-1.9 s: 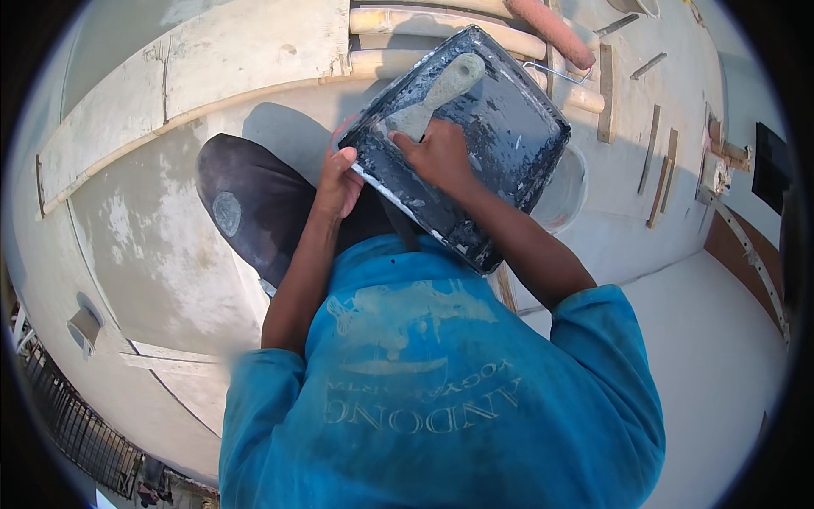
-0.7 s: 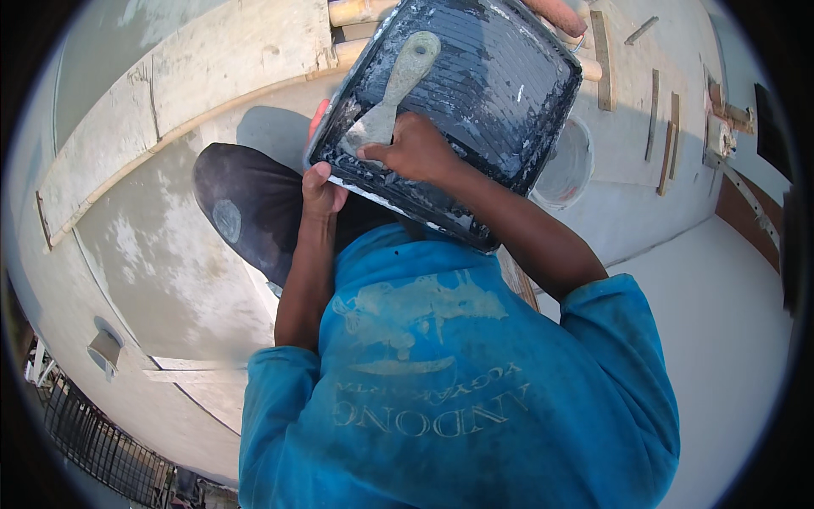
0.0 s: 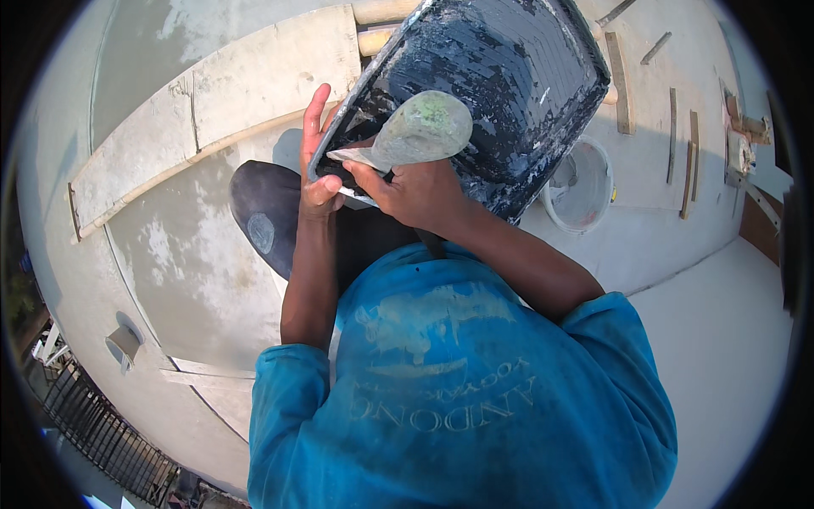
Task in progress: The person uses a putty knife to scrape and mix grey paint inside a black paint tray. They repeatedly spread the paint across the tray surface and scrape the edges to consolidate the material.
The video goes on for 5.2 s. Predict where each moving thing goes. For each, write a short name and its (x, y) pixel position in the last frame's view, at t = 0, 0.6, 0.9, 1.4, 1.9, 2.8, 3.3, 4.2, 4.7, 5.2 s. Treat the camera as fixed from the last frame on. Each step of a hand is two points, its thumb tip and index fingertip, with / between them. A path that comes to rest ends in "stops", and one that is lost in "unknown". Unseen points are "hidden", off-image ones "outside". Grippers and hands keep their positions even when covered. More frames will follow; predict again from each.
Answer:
black paint tray: (468, 95) (473, 106) (466, 107) (444, 123) (460, 136) (459, 136) (463, 131) (456, 132) (453, 128) (453, 115)
paint-crusted putty knife: (397, 144) (417, 128) (434, 127) (510, 82) (503, 66) (505, 90) (514, 87) (517, 90) (514, 93) (516, 79)
left hand: (340, 180)/(323, 87) (349, 162)/(334, 82) (348, 157)/(335, 85) (314, 117)/(320, 80) (329, 83)/(345, 66) (341, 83)/(346, 67) (340, 83)/(346, 64) (330, 77)/(334, 52) (320, 84)/(329, 52) (349, 71)/(341, 42)
right hand: (354, 172)/(354, 155) (370, 152)/(376, 141) (386, 144)/(391, 138) (477, 109)/(488, 84) (495, 116)/(493, 93) (389, 81)/(403, 75) (392, 87)/(397, 83) (359, 97)/(361, 84) (380, 153)/(383, 154) (365, 117)/(353, 96)

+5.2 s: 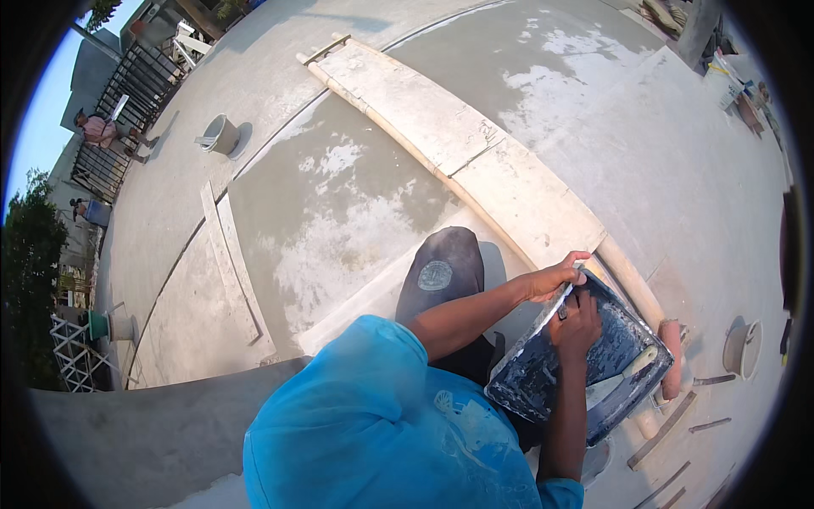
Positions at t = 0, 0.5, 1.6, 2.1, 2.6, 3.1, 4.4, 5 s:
right hand: (555, 307)/(567, 291) (565, 297)/(569, 290) (560, 305)/(565, 296) (566, 294)/(572, 289) (558, 306)/(568, 286) stops

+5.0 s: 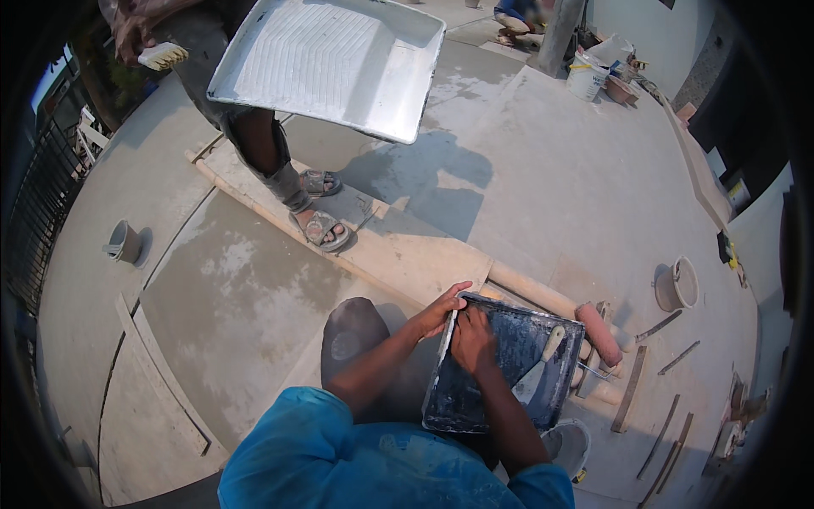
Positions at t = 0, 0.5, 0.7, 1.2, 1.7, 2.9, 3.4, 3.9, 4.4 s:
black paint tray: (504, 364) (498, 368) (495, 370) (489, 367) (510, 373) (514, 395) stops
paint-crusted putty knife: (541, 364) (542, 361) (549, 347) (529, 359) (542, 360) (531, 392) (528, 384) (512, 358) (516, 364)
left hand: (464, 301)/(472, 284) (459, 298)/(468, 285) (450, 297)/(459, 283) (446, 296)/(457, 294) (458, 335)/(470, 336) (461, 369)/(474, 367) stops
right hand: (461, 327)/(459, 313) (470, 354)/(473, 341) (529, 353)/(548, 340) (511, 380)/(531, 371) (512, 352)/(521, 347) (504, 376)/(509, 374) (498, 372)/(502, 368) (486, 369)/(492, 364) (486, 370)/(493, 371)

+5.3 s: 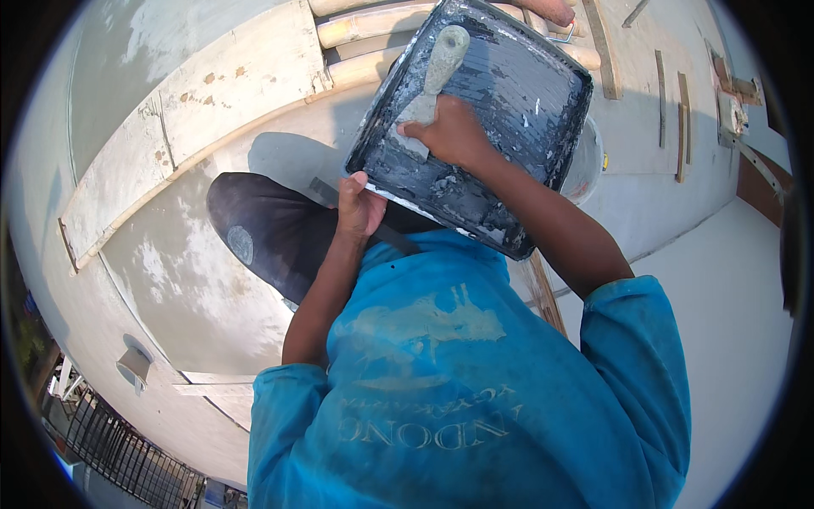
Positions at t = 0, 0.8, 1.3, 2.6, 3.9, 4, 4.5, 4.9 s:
black paint tray: (476, 125) (491, 151) (473, 145) (478, 91) (490, 67) (492, 66) (494, 63) (478, 64)
paint-crusted putty knife: (429, 94) (471, 58) (434, 55) (473, 54) (411, 51) (444, 41) (408, 51) (465, 71)
left hand: (360, 171)/(377, 143) (366, 102)/(392, 96) (374, 63)/(382, 82) (336, 85)/(358, 60) (362, 125)/(374, 76) (363, 120)/(375, 73) (362, 120)/(374, 74) (357, 128)/(370, 85)
right hand: (401, 131)/(421, 115) (424, 91)/(423, 80) (407, 78)/(404, 71) (418, 60)/(436, 69) (384, 83)/(415, 81) (397, 73)/(422, 73) (383, 84)/(404, 76) (428, 96)/(447, 93)

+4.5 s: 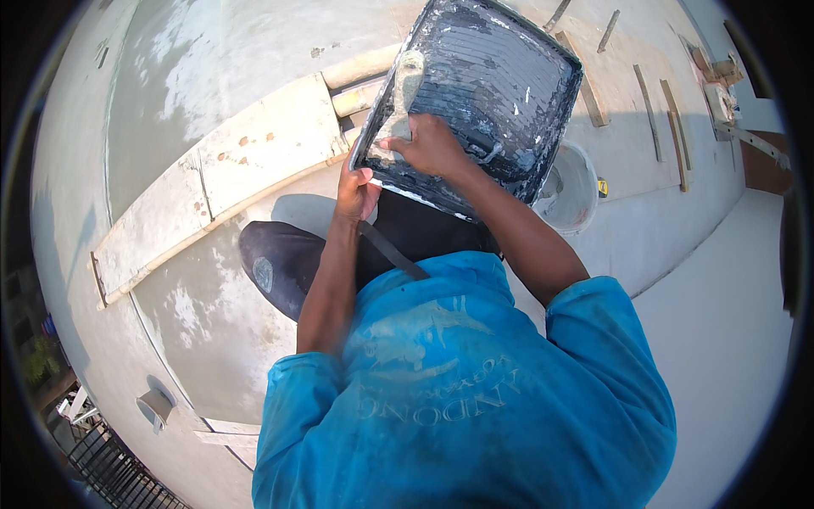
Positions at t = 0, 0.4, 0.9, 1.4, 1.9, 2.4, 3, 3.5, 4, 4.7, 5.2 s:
paint-crusted putty knife: (401, 109) (449, 119) (456, 134) (460, 140) (460, 129) (454, 127) (424, 130) (423, 114) (428, 115) (418, 120) (428, 119)
left hand: (369, 169)/(377, 132) (365, 175)/(375, 142) (370, 180)/(379, 148) (371, 179)/(377, 144) (378, 173)/(381, 141) (379, 171)/(381, 137) (378, 181)/(382, 142) (382, 181)/(384, 138) stops
right hand: (383, 138)/(401, 131) (422, 145)/(438, 142) (432, 156)/(449, 157) (434, 160)/(459, 162) (430, 155)/(454, 160) (426, 146)/(451, 153) (404, 155)/(427, 152) (405, 147)/(424, 145) stops

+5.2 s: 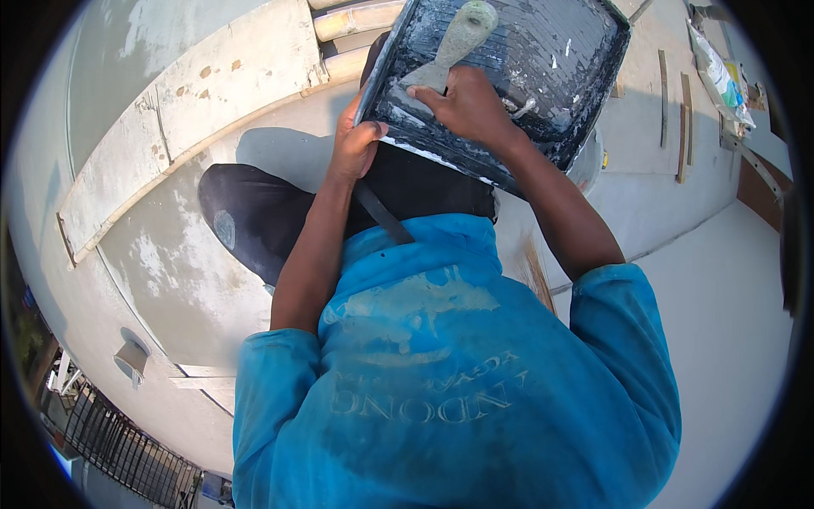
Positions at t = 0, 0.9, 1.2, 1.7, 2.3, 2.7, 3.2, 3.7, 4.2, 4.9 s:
black paint tray: (496, 79) (496, 83) (499, 81) (496, 81) (504, 79) (508, 81) (511, 87) (513, 89) (503, 83) (500, 84)
paint-crusted putty knife: (441, 64) (448, 68) (437, 70) (436, 67) (475, 168) (454, 107) (456, 153) (468, 127) (456, 82) (468, 73)
left hand: (380, 130)/(389, 80) (377, 114)/(385, 84) (377, 121)/(384, 85) (377, 124)/(386, 87) (375, 114)/(380, 86) (379, 120)/(385, 87) (376, 117)/(383, 89) (376, 110)/(389, 87) (381, 110)/(391, 88) (383, 116)/(387, 82)
right hand: (413, 96)/(426, 92) (418, 103)/(417, 91) (418, 107)/(425, 99) (416, 107)/(428, 99) (437, 156)/(426, 132) (429, 130)/(442, 126) (422, 153)/(412, 137) (432, 121)/(434, 104) (431, 114)/(455, 113) (436, 109)/(456, 106)

